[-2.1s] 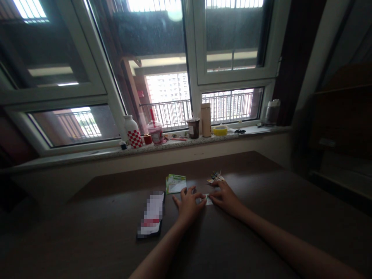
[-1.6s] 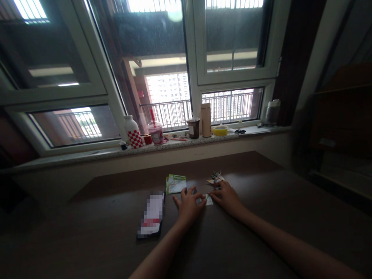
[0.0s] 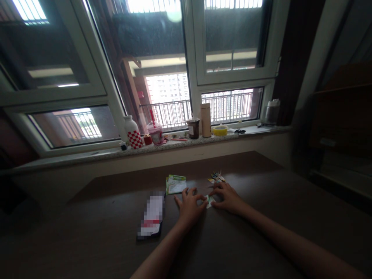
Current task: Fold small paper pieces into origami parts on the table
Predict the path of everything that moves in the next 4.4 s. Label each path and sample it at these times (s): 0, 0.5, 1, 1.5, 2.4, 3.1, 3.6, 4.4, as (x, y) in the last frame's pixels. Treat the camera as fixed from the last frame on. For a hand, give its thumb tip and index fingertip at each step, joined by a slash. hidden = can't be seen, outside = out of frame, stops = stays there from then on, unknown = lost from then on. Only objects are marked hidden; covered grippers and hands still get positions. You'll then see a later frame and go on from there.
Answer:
right hand: (212, 204)/(210, 196) (214, 197)/(211, 193) (212, 201)/(211, 203) (211, 196)/(209, 194) (210, 197)/(211, 197) (212, 204)/(211, 197) (210, 207)/(208, 203) (212, 194)/(211, 197)

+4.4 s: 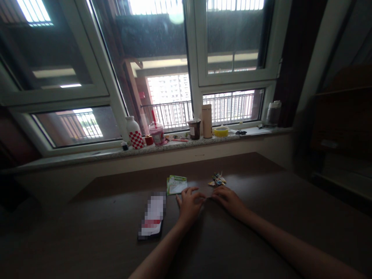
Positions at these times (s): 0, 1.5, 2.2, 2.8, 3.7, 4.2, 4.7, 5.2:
left hand: (203, 200)/(205, 199) (206, 203)/(207, 200) (208, 205)/(206, 201) (211, 208)/(207, 201) (209, 205)/(206, 202) stops

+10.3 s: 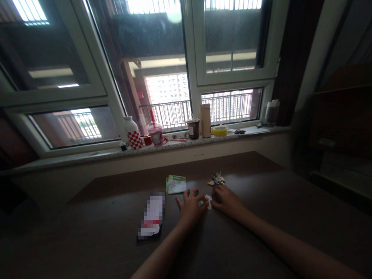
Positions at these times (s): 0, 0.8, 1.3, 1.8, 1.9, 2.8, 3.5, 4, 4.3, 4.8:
right hand: (212, 201)/(213, 198) (212, 195)/(212, 195) (211, 197)/(210, 195) (210, 196)/(210, 195) (210, 196)/(210, 195) (211, 199)/(211, 195) (211, 209)/(210, 197) (212, 200)/(210, 200) stops

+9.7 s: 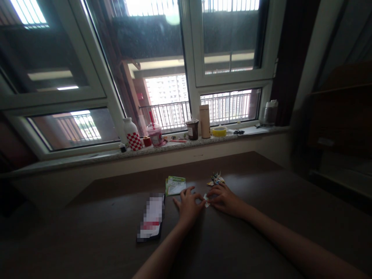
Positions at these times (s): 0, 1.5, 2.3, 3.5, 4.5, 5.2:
right hand: (212, 206)/(206, 205) (207, 199)/(207, 201) (209, 203)/(208, 201) (209, 200)/(205, 202) (210, 202)/(209, 203) (211, 197)/(209, 197)

